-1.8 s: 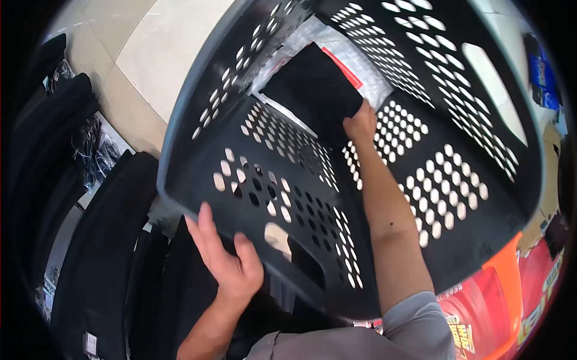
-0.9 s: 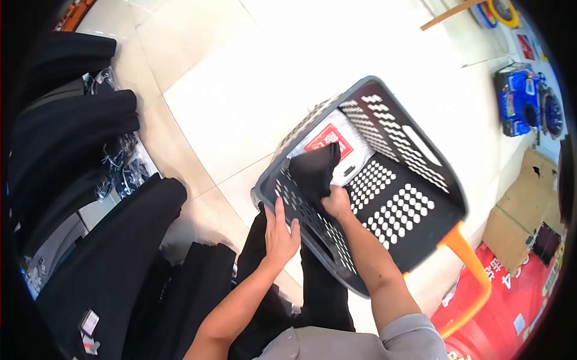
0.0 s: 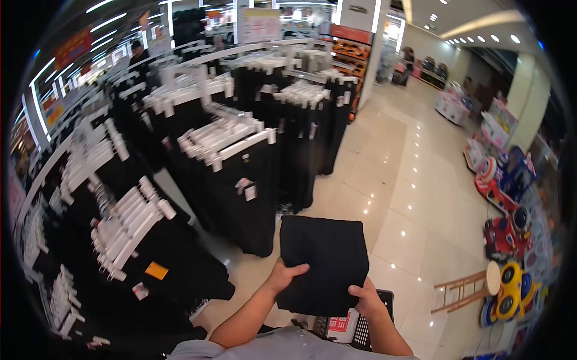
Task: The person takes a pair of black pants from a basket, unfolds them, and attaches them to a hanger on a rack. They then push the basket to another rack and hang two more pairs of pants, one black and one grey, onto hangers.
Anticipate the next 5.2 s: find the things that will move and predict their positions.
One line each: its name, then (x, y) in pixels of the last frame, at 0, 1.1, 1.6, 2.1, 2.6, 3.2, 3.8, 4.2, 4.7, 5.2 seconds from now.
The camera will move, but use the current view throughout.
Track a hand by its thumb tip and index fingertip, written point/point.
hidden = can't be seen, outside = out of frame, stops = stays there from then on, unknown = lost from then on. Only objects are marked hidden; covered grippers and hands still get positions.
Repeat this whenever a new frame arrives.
black pants: (323, 263) (234, 241) (213, 257) (189, 247) (191, 249) (200, 247) (199, 261) (199, 260) (192, 288) (182, 277)
left hand: (308, 265)/(310, 251) (254, 250)/(233, 225) (192, 269)/(200, 262) (166, 278)/(173, 269) (182, 264)/(176, 255) (172, 265)/(174, 255) (179, 262)/(182, 260) (197, 275)/(192, 266) (159, 268)/(152, 252) (168, 278)/(165, 259)
right hand: (346, 288)/(343, 268) (228, 245)/(217, 250) (191, 231)/(184, 237) (175, 208)/(168, 213) (184, 214)/(176, 219) (195, 210)/(179, 222) (186, 222)/(181, 232) (184, 229)/(178, 238) (238, 292)/(235, 287) (202, 262)/(182, 239)

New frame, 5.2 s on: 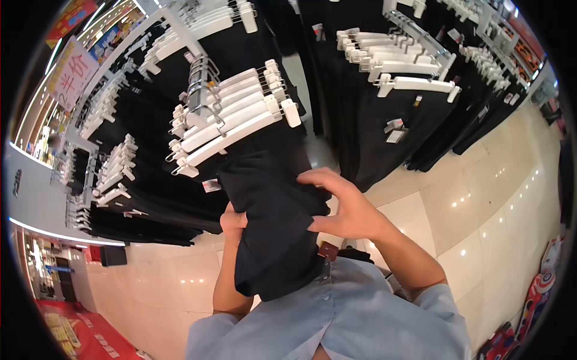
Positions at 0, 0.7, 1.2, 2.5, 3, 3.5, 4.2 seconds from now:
black pants: (272, 227) (239, 253) (250, 262) (242, 138) (236, 155) (193, 181) (208, 200)
left hand: (252, 214)/(260, 182) (167, 267)/(184, 255) (195, 313)/(193, 300) (226, 195)/(237, 166) (195, 188)/(174, 163) (124, 166)/(105, 146) (131, 198)/(119, 184)
right hand: (313, 228)/(301, 180) (304, 232)/(282, 197) (286, 209)/(272, 193) (209, 53)/(200, 47) (298, 59)/(285, 51) (327, 218)/(317, 196) (288, 232)/(292, 155)

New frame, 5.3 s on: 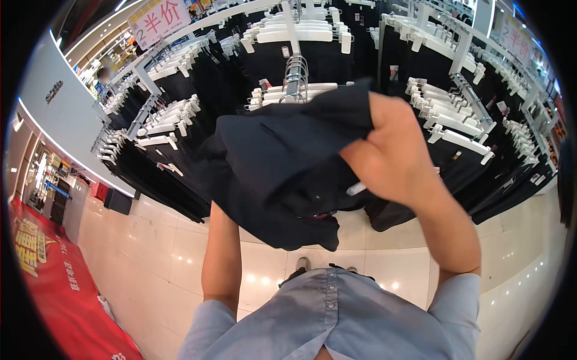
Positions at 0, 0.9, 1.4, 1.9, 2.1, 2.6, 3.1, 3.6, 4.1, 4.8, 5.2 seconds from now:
black pants: (284, 171) (300, 164) (317, 177) (369, 167) (372, 171) (338, 193) (313, 178) (326, 177) (329, 194) (324, 217) (329, 222)
left hand: (248, 157)/(247, 140) (251, 173)/(252, 148) (289, 202)/(230, 109) (328, 176)/(280, 113) (398, 232)/(368, 148) (332, 140)/(325, 101) (292, 155)/(298, 114) (304, 149)/(291, 100) (311, 192)/(302, 147) (321, 219)/(324, 179) (315, 223)/(319, 192)
right hand: (333, 139)/(316, 113) (344, 118)/(327, 101) (306, 110)/(306, 98) (341, 96)/(351, 99) (339, 99)/(349, 102) (323, 115)/(314, 124) (358, 171)/(350, 154) (344, 257)/(352, 232) (366, 178)/(366, 177) (341, 208)/(344, 198) (357, 205)/(367, 198)

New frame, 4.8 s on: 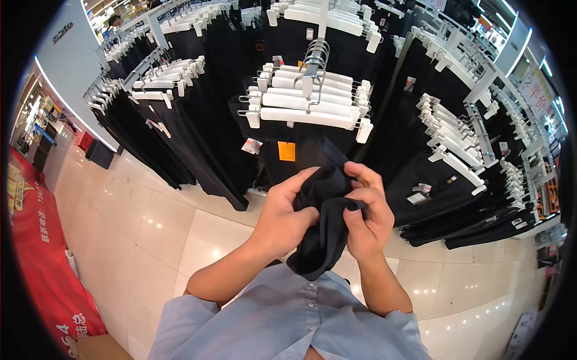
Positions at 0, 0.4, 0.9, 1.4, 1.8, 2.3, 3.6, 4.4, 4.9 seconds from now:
black pants: (323, 211) (327, 218) (343, 217) (368, 213) (364, 220) (343, 224) (314, 188) (362, 159) (353, 158)
left hand: (318, 213)/(330, 171) (312, 216)/(322, 184) (325, 241)/(335, 167) (366, 224)/(372, 202) (358, 228)/(368, 183) (361, 213)/(358, 191) (334, 172)/(331, 165) (356, 156)/(355, 153) (350, 153)/(345, 154)
right hand: (345, 207)/(348, 196) (359, 207)/(371, 201) (386, 213)/(396, 207) (385, 206)/(397, 177) (366, 218)/(377, 210) (355, 192)/(368, 180) (328, 151)/(347, 164) (375, 130)/(381, 121) (364, 130)/(365, 127)

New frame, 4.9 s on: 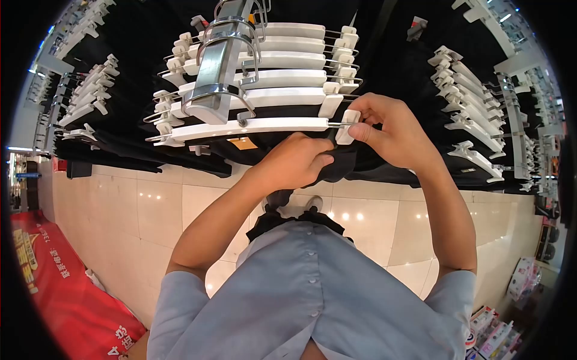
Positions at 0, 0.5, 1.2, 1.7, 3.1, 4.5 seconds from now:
black pants: (335, 166) (325, 180) (322, 187) (310, 182) (265, 176) (212, 196)
white clip hanger: (248, 126) (244, 132) (245, 133) (247, 134) (269, 123) (184, 171)
left hand: (329, 160)/(323, 158) (331, 161)/(329, 155) (331, 171)/(330, 163) (325, 164)/(322, 157) (191, 188)/(181, 168) (175, 200)/(167, 200)
right hand: (350, 131)/(353, 119) (348, 139)/(354, 131) (345, 145)/(352, 137) (343, 152)/(345, 137) (346, 138)/(347, 109) (155, 193)/(147, 175)

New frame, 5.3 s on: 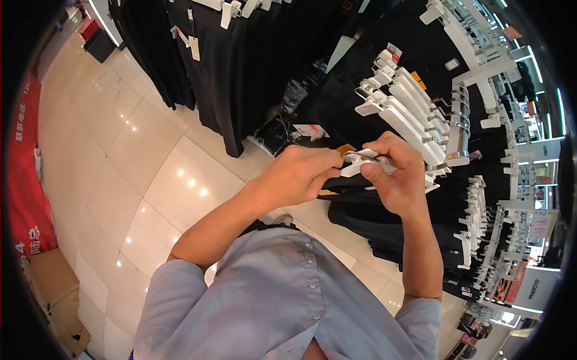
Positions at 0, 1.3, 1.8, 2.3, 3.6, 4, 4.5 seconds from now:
black pants: (347, 186) (329, 190) (344, 175) stops
dark shopping basket with orange handle: hidden hidden hidden (281, 298) (262, 328) (283, 321) (304, 329)
white clip hanger: (383, 166) (400, 171) (410, 161) stops
left hand: (336, 173)/(336, 167) (348, 163)/(342, 165) (329, 141)/(324, 121) (345, 181)/(319, 182) (208, 262)/(189, 255) (275, 269)/(260, 257) (264, 297)/(264, 292)
right hand: (358, 166)/(367, 154) (368, 172)/(373, 153) (406, 228)/(423, 229) (319, 290)/(318, 292) (223, 332)/(224, 334) (237, 343)/(238, 343) (273, 335)/(275, 335)

